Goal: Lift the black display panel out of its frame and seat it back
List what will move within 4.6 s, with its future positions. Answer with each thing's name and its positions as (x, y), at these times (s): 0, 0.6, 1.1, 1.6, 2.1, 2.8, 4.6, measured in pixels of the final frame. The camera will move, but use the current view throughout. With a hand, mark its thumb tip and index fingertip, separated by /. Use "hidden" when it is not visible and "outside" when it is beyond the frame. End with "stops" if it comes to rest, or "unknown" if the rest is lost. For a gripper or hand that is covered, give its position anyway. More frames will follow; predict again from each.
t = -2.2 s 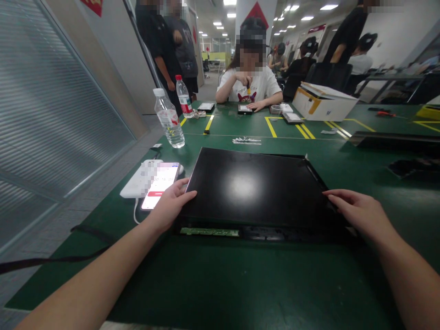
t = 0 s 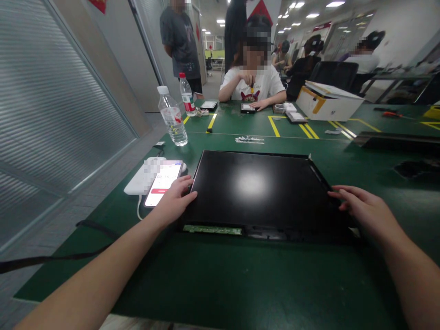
left hand: (197, 192)/(199, 182) (197, 192)/(199, 184) (196, 192)/(200, 185) (197, 193)/(202, 185) (203, 210)/(206, 194) (197, 220)/(211, 203) (183, 189)/(192, 187)
right hand: (337, 190)/(330, 190) (334, 191)/(329, 189) (333, 191)/(330, 192) (333, 192)/(329, 193) (333, 194)/(328, 194) (331, 195)/(327, 194) (326, 193)/(316, 186)

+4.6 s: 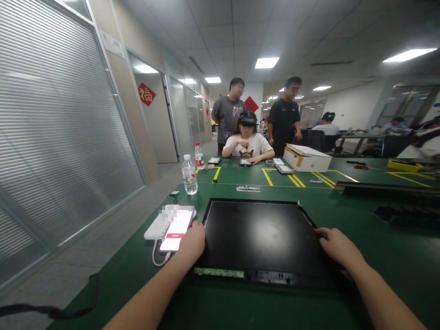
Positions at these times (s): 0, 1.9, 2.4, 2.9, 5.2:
left hand: (195, 234)/(201, 232) (209, 225)/(206, 216) (214, 226)/(214, 220) (214, 227)/(211, 225) (211, 220)/(212, 215)

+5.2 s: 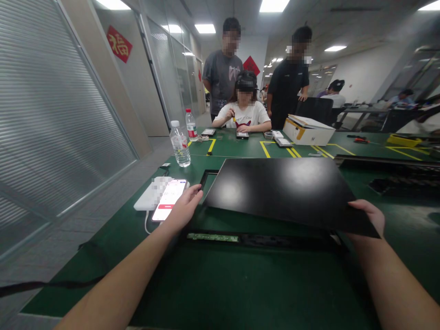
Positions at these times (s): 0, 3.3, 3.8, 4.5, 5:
black display panel: hidden (345, 191) (332, 186) (310, 179) (291, 187)
left hand: (203, 191)/(205, 186) (215, 218)/(215, 203) (214, 215)/(216, 204) (208, 198)/(208, 190) (199, 189)/(200, 183)

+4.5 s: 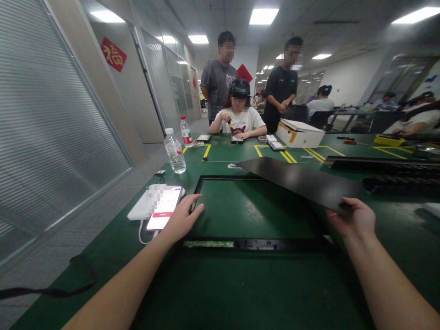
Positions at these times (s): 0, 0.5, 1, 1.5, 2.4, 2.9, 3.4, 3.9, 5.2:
black display panel: (302, 181) (285, 189) (266, 194) (241, 195) (241, 195) (245, 199) (248, 199) stops
left hand: (203, 204)/(203, 196) (194, 196)/(195, 189) (194, 196)/(200, 188) (179, 190)/(185, 181) (189, 193)/(194, 182) (195, 196)/(198, 185) (197, 197)/(199, 187) (198, 199)/(200, 190) (200, 202)/(201, 193)
right hand: (339, 200)/(344, 191) (345, 203)/(341, 192) (335, 203)/(330, 191) (308, 210)/(299, 200) (311, 203)/(307, 198) unknown

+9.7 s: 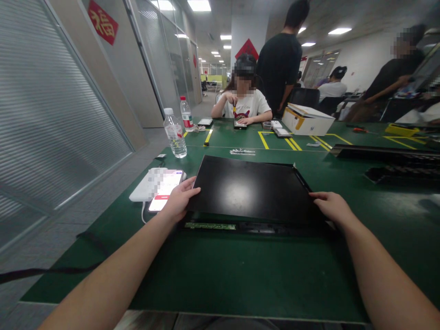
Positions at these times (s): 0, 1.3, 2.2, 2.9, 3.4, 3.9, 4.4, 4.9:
left hand: (202, 190)/(200, 176) (200, 195)/(201, 186) (200, 198)/(201, 187) (203, 197)/(202, 184) (200, 204)/(201, 188) (198, 221)/(206, 195) (196, 220)/(207, 197) (194, 219)/(207, 200)

